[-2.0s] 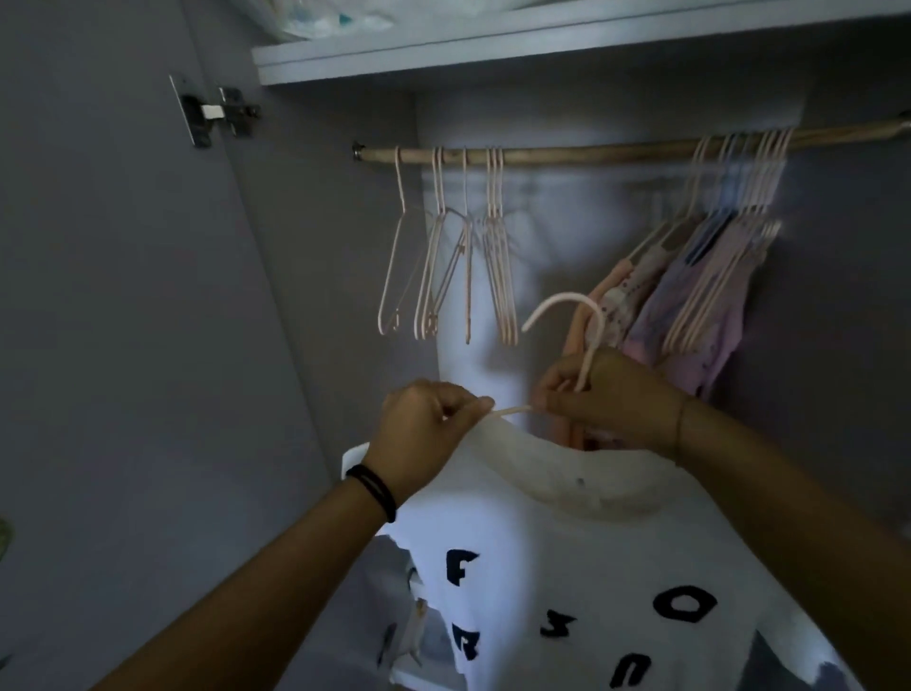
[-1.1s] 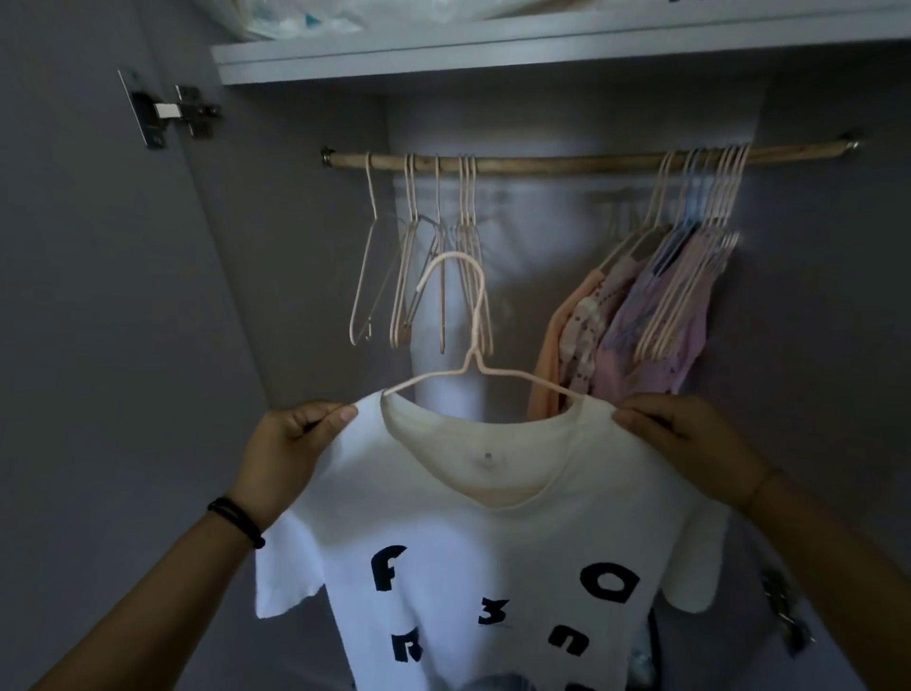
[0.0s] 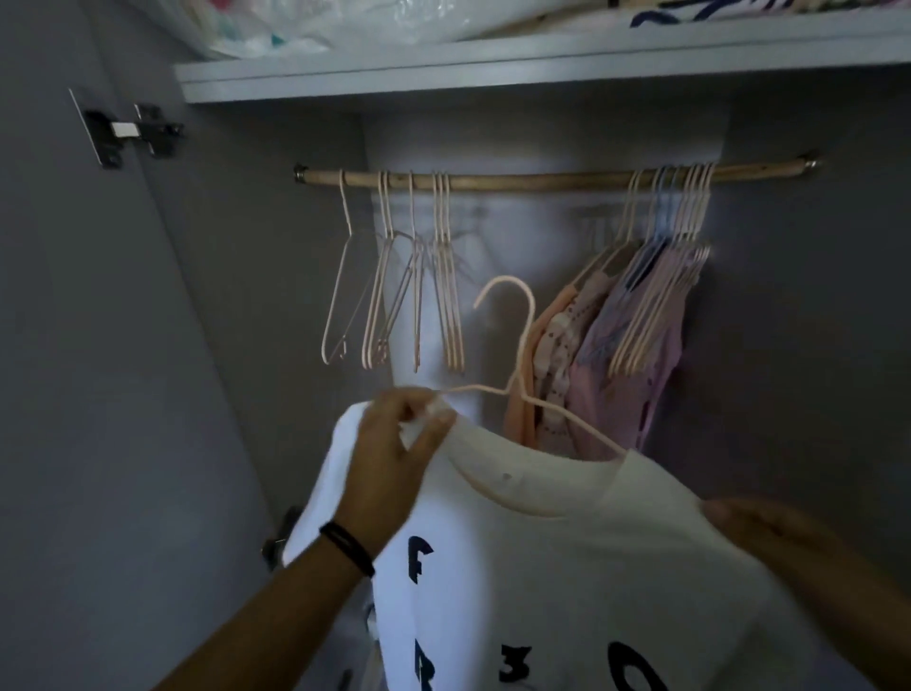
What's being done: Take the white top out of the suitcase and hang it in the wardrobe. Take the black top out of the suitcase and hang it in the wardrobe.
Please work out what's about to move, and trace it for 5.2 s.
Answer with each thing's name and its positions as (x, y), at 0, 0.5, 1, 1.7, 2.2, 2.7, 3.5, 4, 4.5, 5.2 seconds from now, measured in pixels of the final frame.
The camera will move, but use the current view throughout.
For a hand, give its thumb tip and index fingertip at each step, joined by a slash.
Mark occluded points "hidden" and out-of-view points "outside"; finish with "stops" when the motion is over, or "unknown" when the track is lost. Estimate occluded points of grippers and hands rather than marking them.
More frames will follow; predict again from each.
white T-shirt with black letters: (534, 584) (641, 623) (530, 488) (514, 366) (550, 401) (564, 445) (536, 511) stops
pale pink hanger: (517, 385) (543, 367) (500, 261) (575, 211) (611, 239) (614, 240) hidden hidden hidden hidden
left hand: (451, 410)/(443, 404) (628, 442)/(608, 452) (540, 319)/(548, 313) (579, 237)/(587, 240) (600, 276)/(611, 279) (590, 304)/(593, 307) outside/(175, 688) unknown
right hand: (687, 498)/(680, 516) (618, 483)/(603, 502) (547, 368)/(528, 377) (555, 260)/(537, 283) (569, 305)/(560, 308) (580, 326)/(592, 313) (214, 687)/(250, 615) unknown

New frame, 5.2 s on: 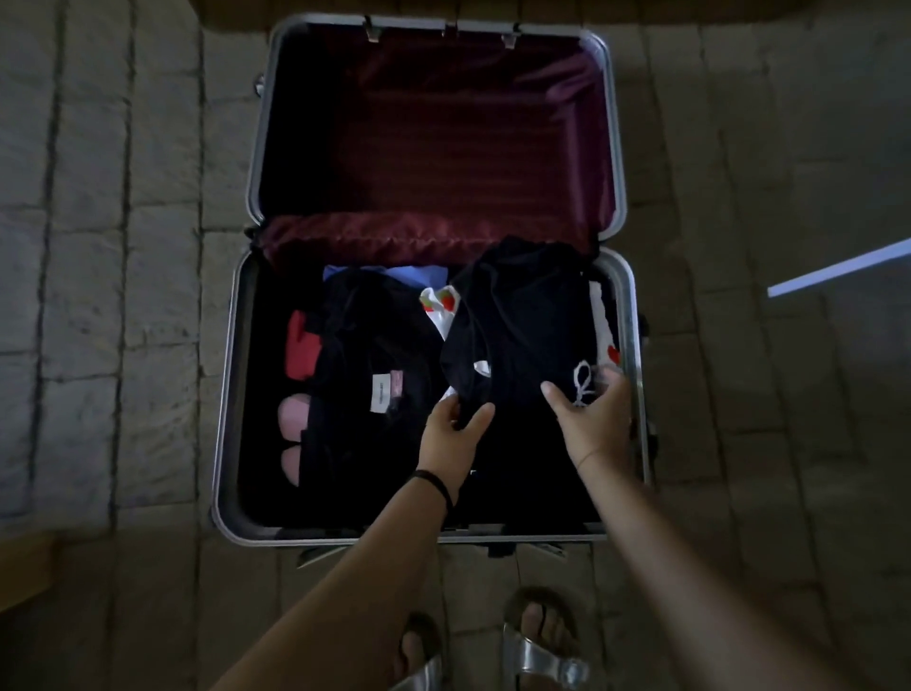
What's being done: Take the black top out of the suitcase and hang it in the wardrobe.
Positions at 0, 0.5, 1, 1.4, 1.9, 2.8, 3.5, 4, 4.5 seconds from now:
left hand: (493, 408)/(481, 396) (447, 365)/(444, 378) unknown
right hand: (546, 379)/(590, 367) (538, 386)/(543, 331) unknown

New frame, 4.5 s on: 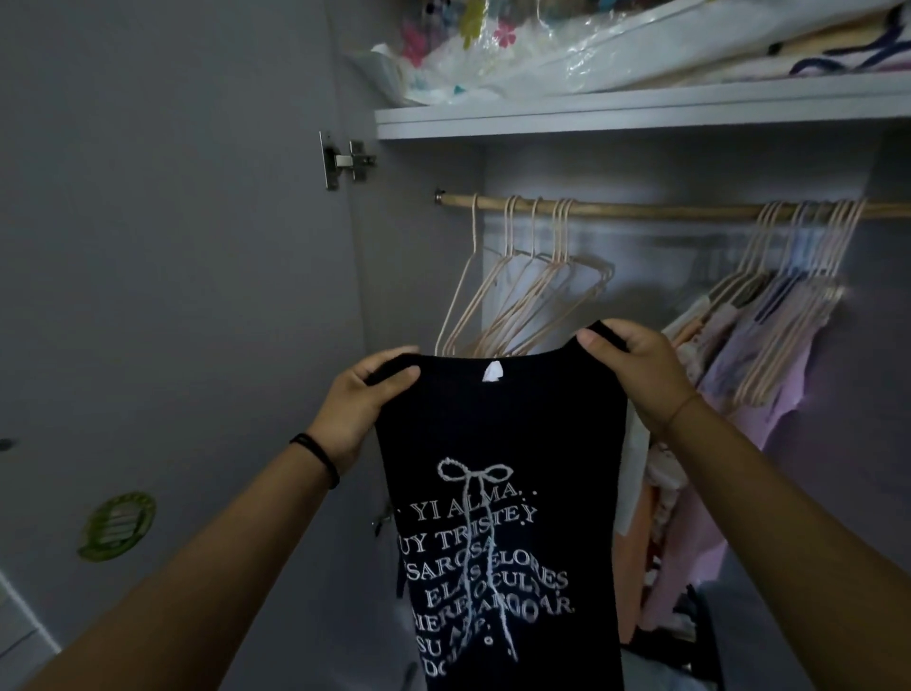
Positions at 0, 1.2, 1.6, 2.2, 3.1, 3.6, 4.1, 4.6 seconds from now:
black top with bow and white text: (505, 506) (483, 512) (479, 530) (511, 483) (516, 475) (490, 459) (486, 459) (495, 458)
left hand: (418, 370)/(423, 355) (493, 369)/(489, 383) (444, 391)/(437, 400) (480, 344)/(494, 357) (476, 350)/(493, 361) (488, 362)/(498, 376) (481, 363)/(487, 382) (478, 374)/(483, 391)
right hand: (578, 333)/(573, 341) (489, 410)/(493, 422) (478, 383)/(474, 399) (516, 363)/(518, 378) (528, 346)/(525, 366) (534, 292)/(537, 307) (536, 276)/(529, 284) (521, 272)/(524, 279)

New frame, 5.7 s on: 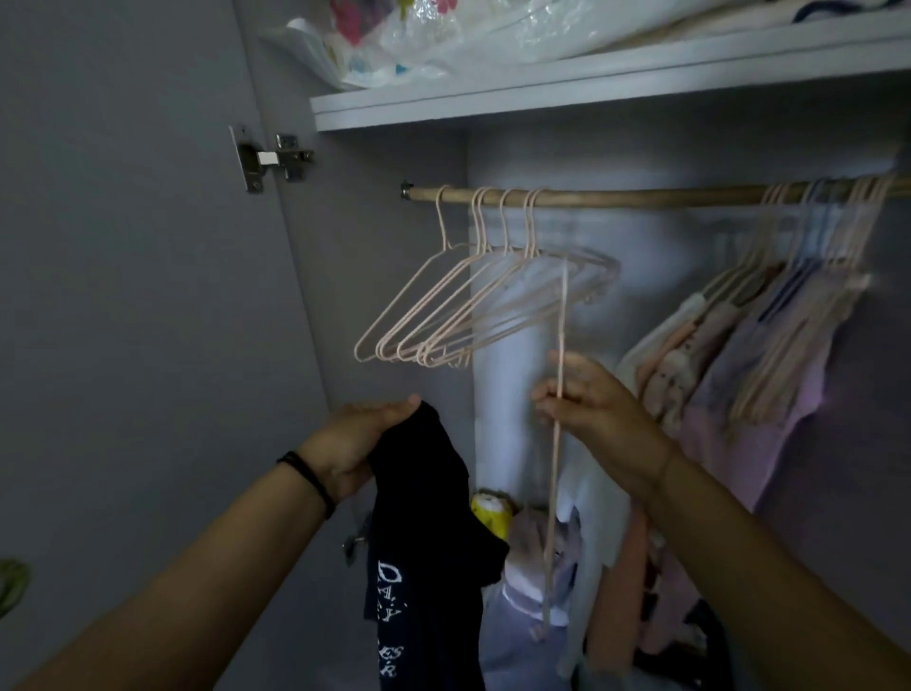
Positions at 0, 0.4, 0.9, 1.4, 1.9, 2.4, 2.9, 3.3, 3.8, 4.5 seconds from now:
black top with bow and white text: (430, 549) (465, 618) (488, 635) (460, 608) (455, 593) (465, 602) (479, 572) (507, 618) (601, 655) (471, 564)
pale pink hanger: (559, 382) (675, 515) (756, 420) (680, 486) (655, 460) (624, 465) (596, 510) (607, 518) (540, 468) (497, 393)
left hand: (420, 402)/(432, 412) (465, 420)/(477, 436) (499, 433)/(505, 449) (458, 416)/(467, 428) (469, 413)/(477, 429) (459, 409)/(473, 421) (391, 368)/(412, 375) (359, 402)/(365, 404) (476, 460)/(452, 490) (352, 396)/(363, 410)
right hand: (544, 401)/(543, 357) (660, 469)/(656, 531) (753, 376)/(724, 394) (686, 456)/(647, 454) (663, 427)/(625, 431) (630, 432)/(584, 451) (576, 477)/(568, 522) (573, 489)/(594, 538) (502, 449)/(516, 484) (711, 542)/(649, 523)

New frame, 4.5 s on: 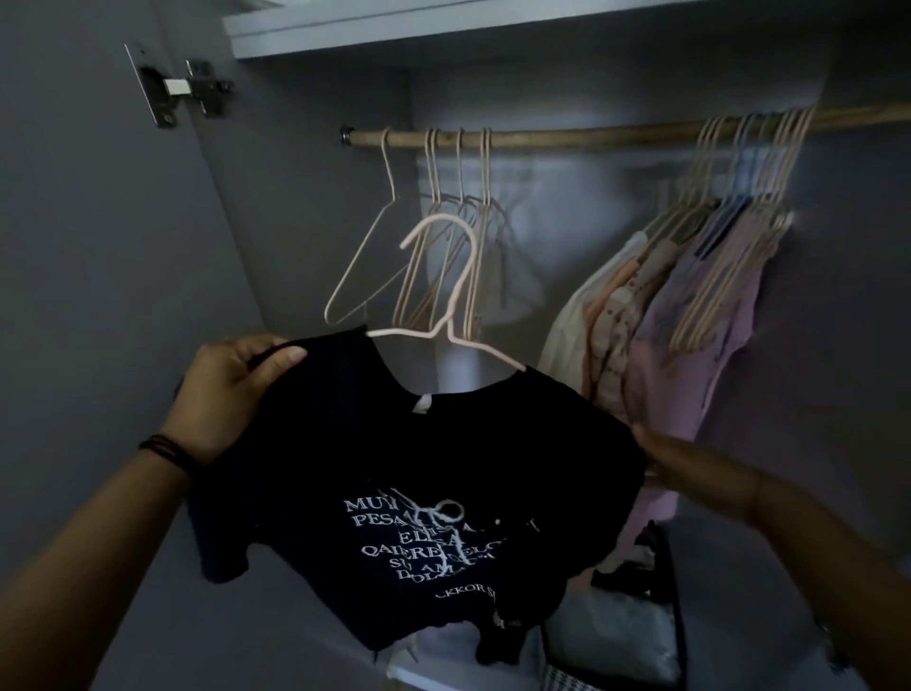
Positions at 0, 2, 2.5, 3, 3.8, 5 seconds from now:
black top with bow and white text: (434, 499) (490, 554) (550, 580) (624, 613) (534, 427) (595, 394)
pale pink hanger: (447, 325) (474, 320) (512, 359) (523, 384) (553, 173) (689, 174)
left hand: (302, 347)/(314, 360) (360, 374)/(365, 392) (400, 368)/(399, 382) (621, 446)/(640, 475) (579, 251)/(591, 250) (627, 253)/(637, 255)
right hand: (652, 454)/(599, 449) (605, 350)/(631, 377) unknown

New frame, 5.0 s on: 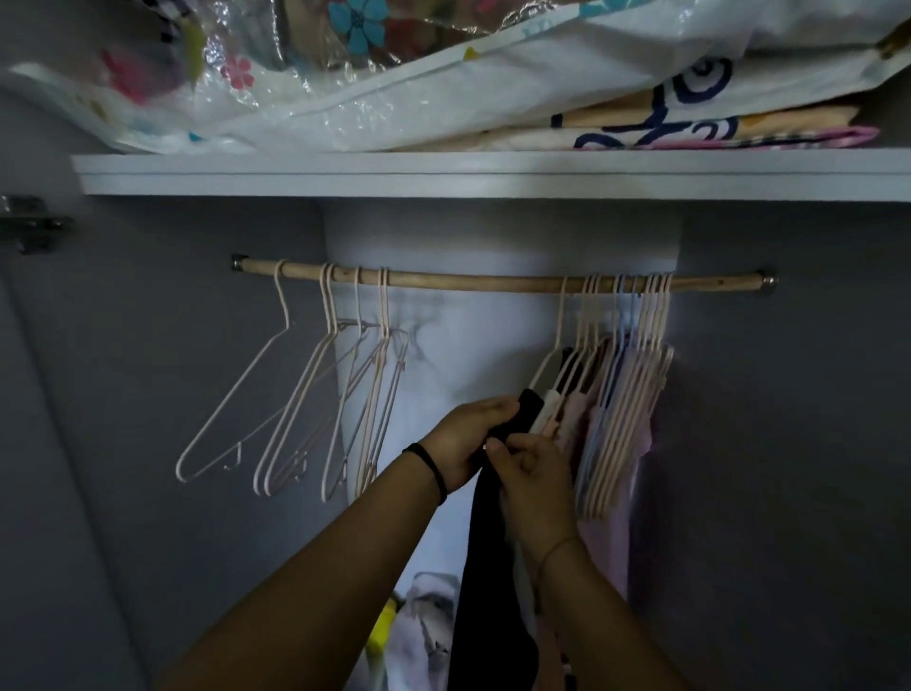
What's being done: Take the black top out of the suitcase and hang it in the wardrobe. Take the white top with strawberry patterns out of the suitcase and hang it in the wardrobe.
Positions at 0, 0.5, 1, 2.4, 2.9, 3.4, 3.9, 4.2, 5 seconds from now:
black top with bow and white text: (491, 570) (461, 635) stops
pale pink hanger: (558, 346) (548, 398) hidden hidden hidden hidden hidden hidden hidden
left hand: (516, 405)/(529, 405) (311, 623)/(335, 609) unknown
right hand: (487, 438)/(487, 447) (285, 642)/(301, 614) unknown

